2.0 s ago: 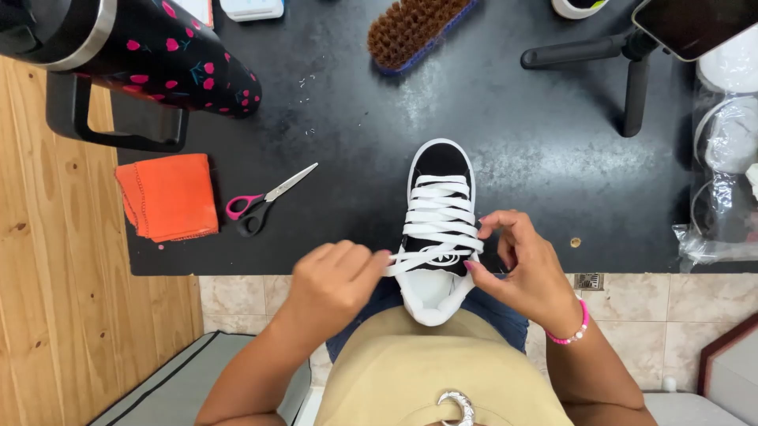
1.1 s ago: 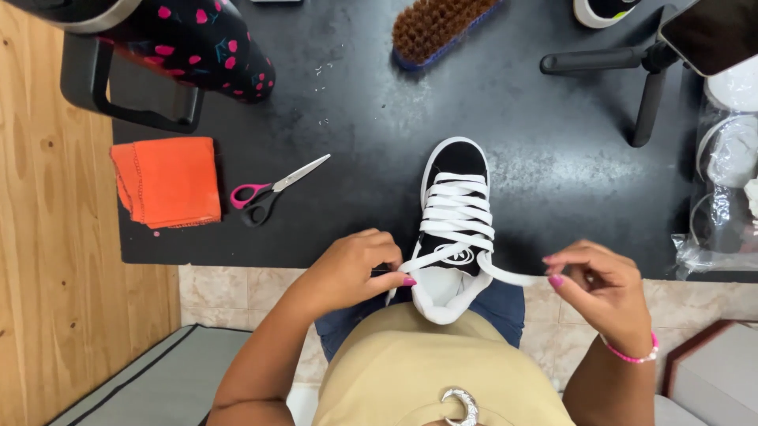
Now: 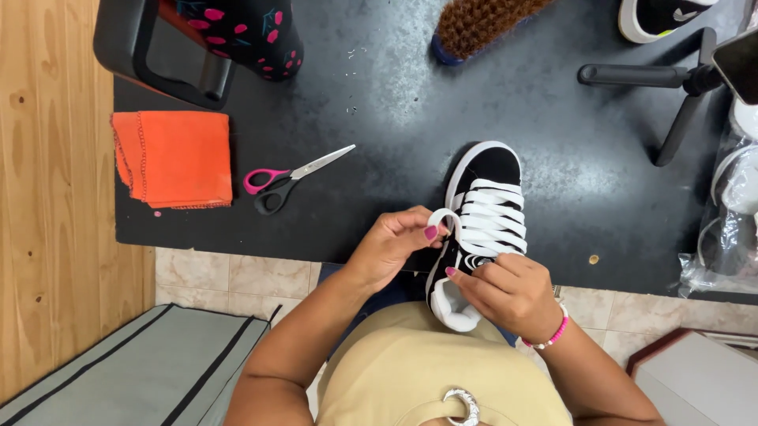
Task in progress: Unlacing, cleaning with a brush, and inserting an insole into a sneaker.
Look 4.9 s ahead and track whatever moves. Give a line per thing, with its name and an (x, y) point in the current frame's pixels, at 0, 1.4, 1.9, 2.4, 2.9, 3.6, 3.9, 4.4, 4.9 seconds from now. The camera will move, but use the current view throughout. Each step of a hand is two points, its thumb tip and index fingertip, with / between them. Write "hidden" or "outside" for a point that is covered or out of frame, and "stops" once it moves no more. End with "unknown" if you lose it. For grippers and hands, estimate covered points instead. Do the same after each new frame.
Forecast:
left hand: (435, 230)/(440, 231) (447, 247)/(439, 243) (457, 261)/(443, 235) (447, 255)/(434, 240) (450, 246)/(448, 247) (470, 185)/(468, 189) (471, 187)/(470, 182) (475, 193)/(470, 198) (477, 194)/(474, 198)
right hand: (458, 272)/(460, 278) (456, 251)/(463, 249) (471, 254)/(478, 257) (528, 293)/(529, 293) (524, 306)/(527, 290) (521, 194)/(521, 189) (507, 192)/(512, 190) (496, 201)/(508, 196) (503, 201)/(510, 204)

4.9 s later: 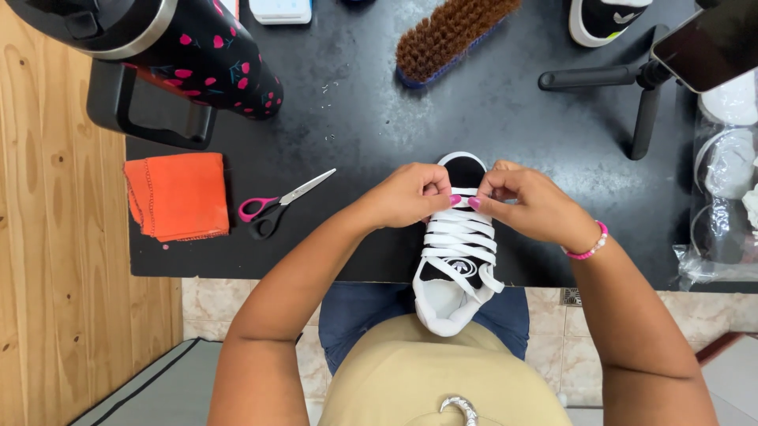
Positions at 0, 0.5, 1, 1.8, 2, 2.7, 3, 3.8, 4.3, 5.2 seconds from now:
left hand: (448, 202)/(445, 206) (450, 203)/(448, 204) (445, 198)/(444, 200) (447, 196)/(447, 199) (446, 196)/(445, 200) (444, 194)/(444, 198) (447, 194)/(446, 196) (446, 212)/(439, 217) (439, 209)/(442, 223) (430, 217)/(426, 238)
right hand: (474, 206)/(482, 209) (478, 208)/(483, 210) (481, 210)/(485, 207) (457, 215)/(479, 214) (455, 215)/(480, 218) (474, 213)/(482, 215) (486, 215)/(494, 221) (505, 196)/(499, 197) (503, 212)/(489, 210) (495, 213)/(480, 216)

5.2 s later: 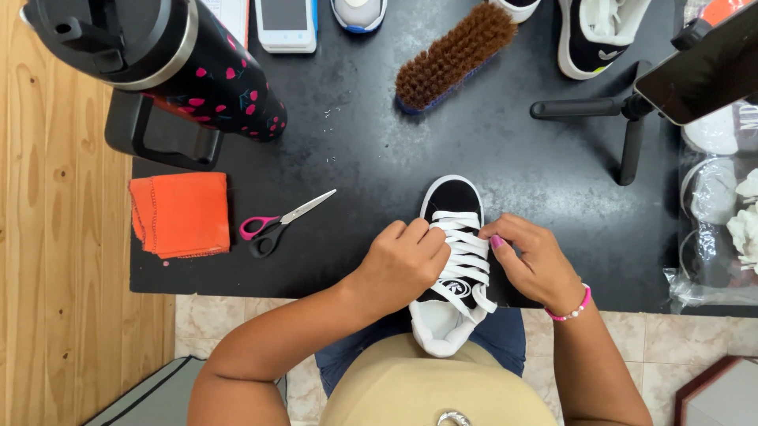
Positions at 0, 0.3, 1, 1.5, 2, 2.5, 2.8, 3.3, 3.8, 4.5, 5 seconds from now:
left hand: (431, 240)/(427, 260) (433, 246)/(427, 265) (443, 249)/(443, 242) (437, 249)/(433, 242) (422, 236)/(424, 235) (434, 251)/(431, 241) (432, 253)/(426, 243) (432, 254)/(421, 244) (441, 255)/(432, 244) (444, 256)/(439, 242) (450, 249)/(434, 253)
right hand: (493, 236)/(479, 239) (495, 232)/(477, 232) (472, 219)/(477, 224) (489, 233)/(472, 232) (493, 251)/(488, 245) (477, 249)/(484, 256) (480, 246)/(482, 257) (495, 256)/(508, 268) (514, 240)/(499, 231) (487, 259)/(483, 238) (479, 260)/(487, 232)

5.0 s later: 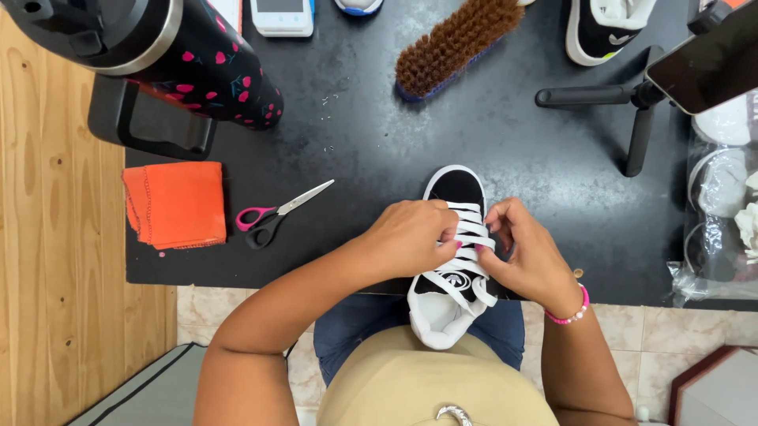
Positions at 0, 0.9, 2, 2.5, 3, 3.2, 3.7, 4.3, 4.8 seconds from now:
left hand: (451, 241)/(435, 245) (427, 229)/(421, 236) (434, 260)/(428, 230) (436, 259)/(425, 235) (437, 255)/(434, 245) (434, 250)/(430, 247) (431, 253)/(433, 245) (452, 257)/(440, 258) (448, 263)/(433, 265)
right hand: (481, 252)/(489, 223) (486, 255)/(477, 235) (483, 259)/(495, 273) (498, 257)/(525, 286) (498, 276)/(485, 261) (516, 258)/(511, 239) (485, 271)/(488, 231) (485, 264)/(491, 226) (487, 264)/(490, 227)

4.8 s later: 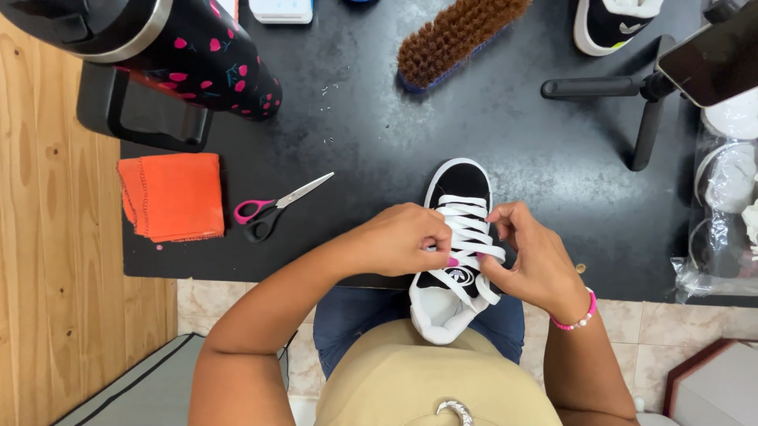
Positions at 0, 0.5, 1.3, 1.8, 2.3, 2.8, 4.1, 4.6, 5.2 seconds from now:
left hand: (449, 261)/(434, 262) (430, 258)/(423, 261) (431, 268)/(422, 250) (431, 269)/(421, 248) (434, 272)/(421, 240) (434, 273)/(418, 242) (432, 263)/(435, 288) (458, 265)/(452, 277) (413, 270)/(409, 286)
right hand: (488, 261)/(492, 223) (488, 254)/(473, 232) (491, 257)/(489, 252) (469, 256)/(478, 261) (517, 263)/(520, 284) (512, 265)/(523, 284) (503, 262)/(507, 252) (486, 267)/(493, 242) (486, 270)/(491, 243)

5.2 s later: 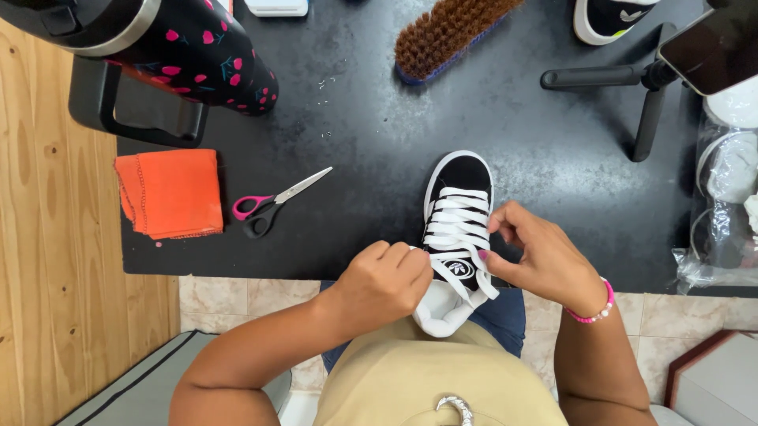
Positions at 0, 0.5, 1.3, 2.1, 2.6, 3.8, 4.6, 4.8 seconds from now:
left hand: (416, 261)/(412, 277) (439, 253)/(429, 255) (436, 249)/(432, 239) (425, 275)/(419, 229) (428, 276)/(424, 228) (490, 297)/(490, 295) (477, 342)/(439, 333) (470, 367)/(433, 353)
right hand: (489, 261)/(494, 234) (486, 255)/(470, 244) (495, 262)/(478, 246) (512, 305)/(524, 299) (460, 285)/(475, 288) (507, 274)/(505, 277) (485, 283)/(509, 277) (485, 284)/(509, 277)

